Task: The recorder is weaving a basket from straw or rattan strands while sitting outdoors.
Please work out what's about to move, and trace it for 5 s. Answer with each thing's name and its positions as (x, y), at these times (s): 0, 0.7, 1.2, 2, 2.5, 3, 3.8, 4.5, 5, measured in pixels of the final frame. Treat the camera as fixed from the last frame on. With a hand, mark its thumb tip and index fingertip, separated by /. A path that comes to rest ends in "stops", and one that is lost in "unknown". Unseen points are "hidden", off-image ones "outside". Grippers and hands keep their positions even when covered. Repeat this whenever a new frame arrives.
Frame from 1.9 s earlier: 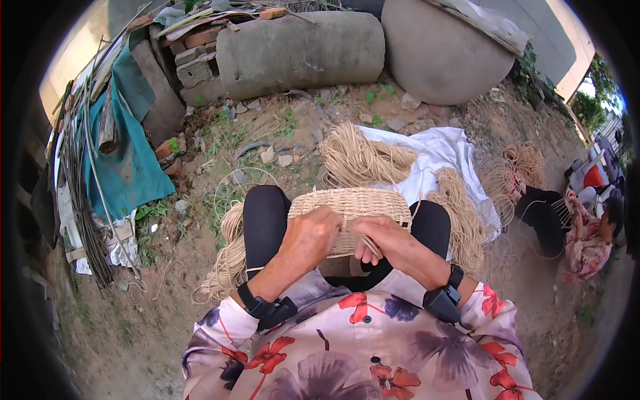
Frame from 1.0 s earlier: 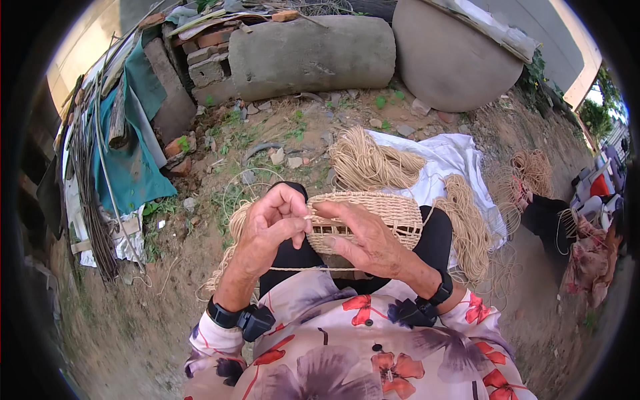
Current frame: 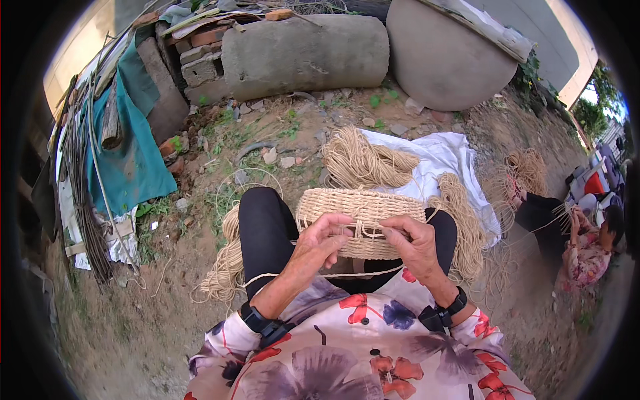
long straw weaving cord: (368, 232) (363, 226) (361, 218) (352, 273) (391, 262) (386, 262) (423, 221) (422, 222) (280, 208)
left hand: (345, 237)/(347, 221) (358, 227)/(357, 209) (356, 223)/(346, 196) (345, 221)/(345, 195) (339, 224)/(337, 206) (329, 215)/(330, 197) (338, 189)/(343, 196) (337, 223)/(335, 218) (261, 208)/(262, 193)
right hand: (387, 233)/(383, 227) (382, 228)/(383, 226) (374, 221)/(377, 220) (365, 229)/(363, 222) (404, 215)/(408, 202) (411, 237)/(416, 230) (430, 219)/(430, 220) (428, 219)/(430, 220) (425, 222)/(427, 222)

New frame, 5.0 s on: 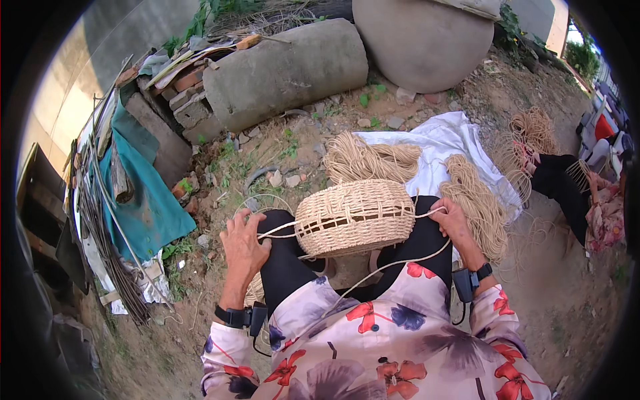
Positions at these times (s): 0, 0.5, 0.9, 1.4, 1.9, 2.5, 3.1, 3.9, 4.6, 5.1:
long straw weaving cord: (280, 231) (423, 215) (261, 246) (273, 234) (268, 237) (328, 223) (331, 227) (326, 229) (333, 230) (341, 226)
left hand: (262, 235)/(260, 221) (327, 231)/(324, 225) (214, 264)/(209, 262) (327, 227)/(325, 223) (224, 259)/(219, 262) (321, 233)/(319, 217) (319, 236)/(316, 239) (315, 235)/(315, 234) (322, 234)/(322, 235) (327, 232)/(327, 231)
right hand: (431, 214)/(433, 213) (431, 213)/(432, 213) (428, 216)/(431, 214) (429, 214)/(431, 213) (427, 216)/(431, 215) (374, 222)/(362, 216) (409, 216)/(400, 212) (414, 206)/(403, 199) (359, 239)/(362, 227) (364, 225)/(365, 218)

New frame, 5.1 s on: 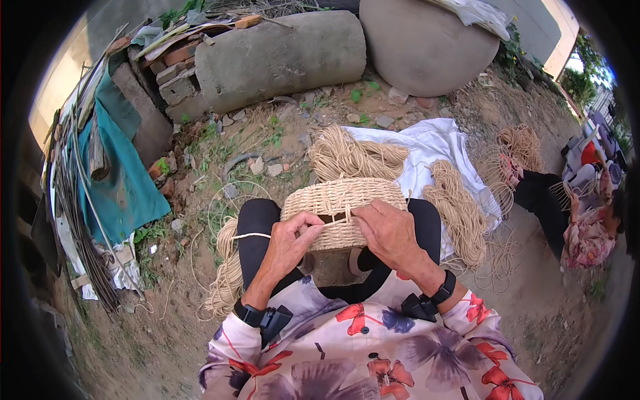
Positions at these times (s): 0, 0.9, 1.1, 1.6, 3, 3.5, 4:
woven straw basket: (343, 213) (342, 214) (342, 213) (343, 214) (361, 221) (344, 227) (345, 224)
long straw weaving cord: (335, 223) (335, 224) (337, 223) (342, 226) (284, 274) (352, 216) (345, 259)
left hand: (319, 229)/(318, 227) (320, 231)/(320, 227) (324, 230)/(325, 225) (327, 232)/(327, 227) (294, 275)/(296, 261) (323, 226)/(323, 216) (333, 225)/(333, 222)
right hand: (359, 225)/(361, 217) (365, 230)/(358, 220) (368, 227)/(361, 216) (356, 231)/(355, 227) (294, 294)/(268, 253) (369, 222)/(370, 218) (347, 222)/(352, 219)

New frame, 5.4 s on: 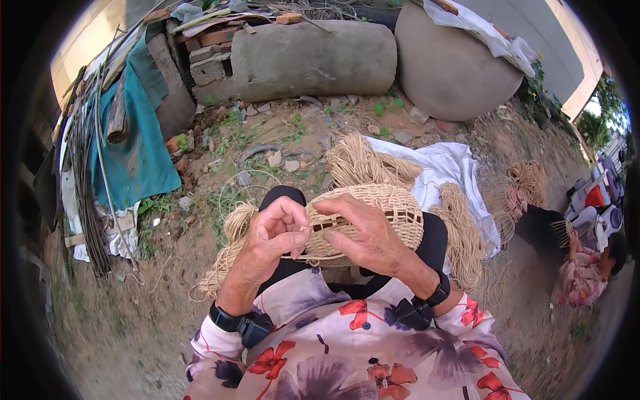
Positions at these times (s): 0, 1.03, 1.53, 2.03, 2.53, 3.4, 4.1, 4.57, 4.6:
long straw weaving cord: (312, 231) (320, 253) (376, 211) (368, 232) (379, 226) (363, 271) (369, 276) stops
left hand: (306, 233)/(302, 223) (308, 231)/(307, 216) (335, 234)/(339, 220) (356, 218)/(357, 210) (353, 229)/(353, 223) (354, 233)/(357, 227) (349, 234)/(348, 228) (331, 225)/(329, 213) (324, 219)/(323, 206)
right hand: (331, 232)/(323, 207) (328, 248)/(320, 230) (379, 212)/(374, 207) (371, 236)/(371, 219) (396, 235)/(399, 228) (378, 235)/(381, 237) (389, 234)/(377, 235) (401, 240)/(406, 247) (400, 242)/(407, 248)

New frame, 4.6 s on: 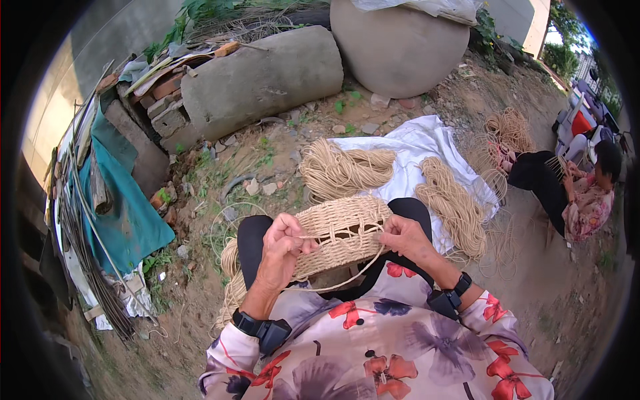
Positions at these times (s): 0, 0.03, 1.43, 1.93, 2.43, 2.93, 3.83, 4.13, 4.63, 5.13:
woven straw basket: (338, 234) (340, 234) (339, 234) (338, 229) (338, 231) (338, 233) (317, 244) (317, 244) (330, 237) (327, 230)
long straw weaving cord: (355, 277) (356, 277) (249, 286) (328, 241) (312, 246) (295, 269) (302, 204) (285, 243) (339, 276) (347, 268)
left hand: (300, 240)/(295, 230) (291, 237)/(287, 225) (166, 290)/(161, 282) (324, 252)/(328, 240) (316, 252)/(324, 241) (296, 257)/(300, 251) (337, 286)/(317, 209) (255, 279)/(283, 216) (290, 249)/(287, 238) (307, 242)/(312, 232)
right hand: (381, 234)/(389, 238) (380, 236)/(390, 239) (430, 212)/(427, 207) (368, 240)/(355, 236) (392, 233)/(380, 226) (402, 220)/(391, 215) (292, 258)/(280, 217) (325, 241)/(312, 227) (370, 217)/(362, 220) (384, 214)/(381, 213)

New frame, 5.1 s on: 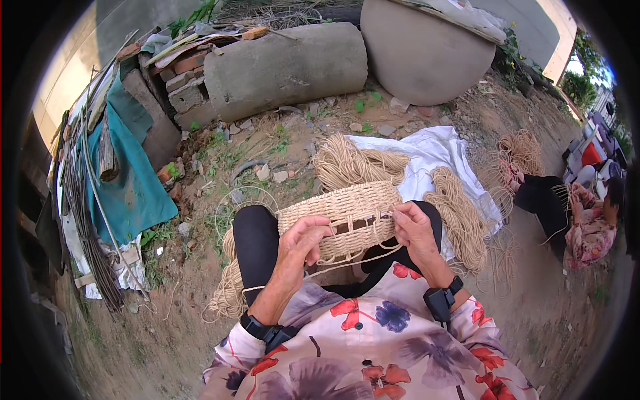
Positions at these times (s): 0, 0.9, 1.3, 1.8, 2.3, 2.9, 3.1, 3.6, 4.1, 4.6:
woven straw basket: (340, 221) (356, 210) (359, 214) (351, 216) (362, 211) (365, 212) (373, 218) (350, 211) (347, 212) (345, 212)
long straw weaving cord: (355, 262) (376, 258) (372, 266) (395, 249) (362, 275) (402, 252) (395, 262) (375, 211) (348, 287) (362, 287)
left hand: (320, 230)/(325, 221) (374, 213)/(369, 203) (370, 215)/(371, 208) (364, 222)/(364, 217) (367, 218)/(366, 214) (374, 211)/(372, 206) (362, 195)/(365, 182) (366, 206)/(365, 203) (350, 216)/(351, 214) (344, 209)/(345, 207)
right hand: (397, 213)/(393, 212) (410, 221)/(410, 216) (394, 223)/(392, 223) (387, 220)/(376, 222) (383, 215)/(380, 231) (417, 191)/(412, 177) (376, 207)/(369, 169) (387, 219)/(386, 212) (369, 211)/(374, 211) (363, 210)/(358, 213)

